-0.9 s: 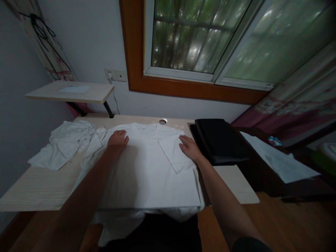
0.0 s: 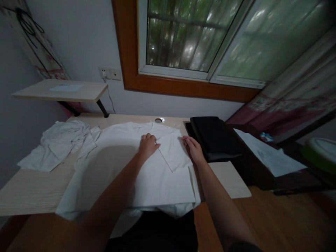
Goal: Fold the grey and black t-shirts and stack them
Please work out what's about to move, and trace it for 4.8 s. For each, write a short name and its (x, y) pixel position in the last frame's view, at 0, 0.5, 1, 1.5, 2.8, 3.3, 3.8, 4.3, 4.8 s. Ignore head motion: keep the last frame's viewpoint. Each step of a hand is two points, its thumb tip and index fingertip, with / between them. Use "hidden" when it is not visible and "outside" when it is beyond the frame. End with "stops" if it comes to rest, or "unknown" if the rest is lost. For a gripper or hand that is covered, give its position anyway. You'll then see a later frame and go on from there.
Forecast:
left hand: (159, 145)/(156, 142) (154, 135)/(150, 133) (156, 148)/(153, 136) (153, 145)/(155, 141) (147, 147)/(151, 142) (148, 145)/(151, 144) (147, 144)/(150, 139) (144, 143)/(148, 139) (154, 149)/(157, 143)
right hand: (187, 139)/(183, 138) (186, 139)/(183, 138) (179, 145)/(177, 144) (177, 153)/(177, 150) (186, 166)/(182, 161) (184, 159)/(179, 157) (164, 142)/(165, 135) (172, 136)/(172, 131) (165, 147)/(166, 139)

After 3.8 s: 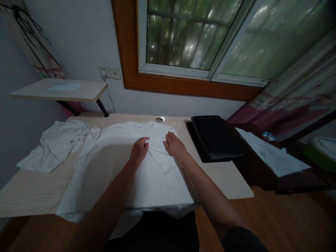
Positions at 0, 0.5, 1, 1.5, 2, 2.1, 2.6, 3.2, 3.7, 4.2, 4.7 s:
left hand: (148, 144)/(151, 139) (145, 143)/(149, 139) (155, 149)/(158, 143) (154, 149)/(155, 140) unknown
right hand: (165, 142)/(166, 135) (173, 136)/(173, 130) (166, 147)/(167, 138) (168, 165)/(165, 152) (165, 160)/(163, 149) (162, 154)/(162, 143) (163, 139)/(167, 131) unknown

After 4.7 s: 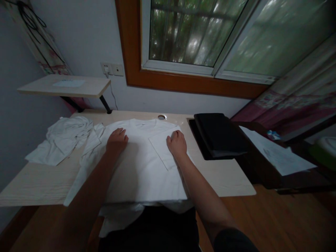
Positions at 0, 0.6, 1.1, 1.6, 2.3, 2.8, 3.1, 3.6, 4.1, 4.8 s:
left hand: (126, 136)/(126, 130) (136, 137)/(135, 130) (129, 132)/(126, 125) (124, 133)/(126, 127) (93, 139)/(85, 131) (82, 138)/(75, 130) (94, 131)/(95, 125) (105, 129)/(106, 128) (106, 125)/(104, 124) (130, 132)/(126, 125)
right hand: (170, 137)/(173, 133) (180, 137)/(183, 131) stops

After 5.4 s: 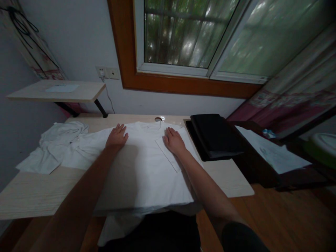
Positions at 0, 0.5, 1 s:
right hand: (165, 137)/(167, 130) (163, 131)/(165, 125) (174, 131)/(174, 128)

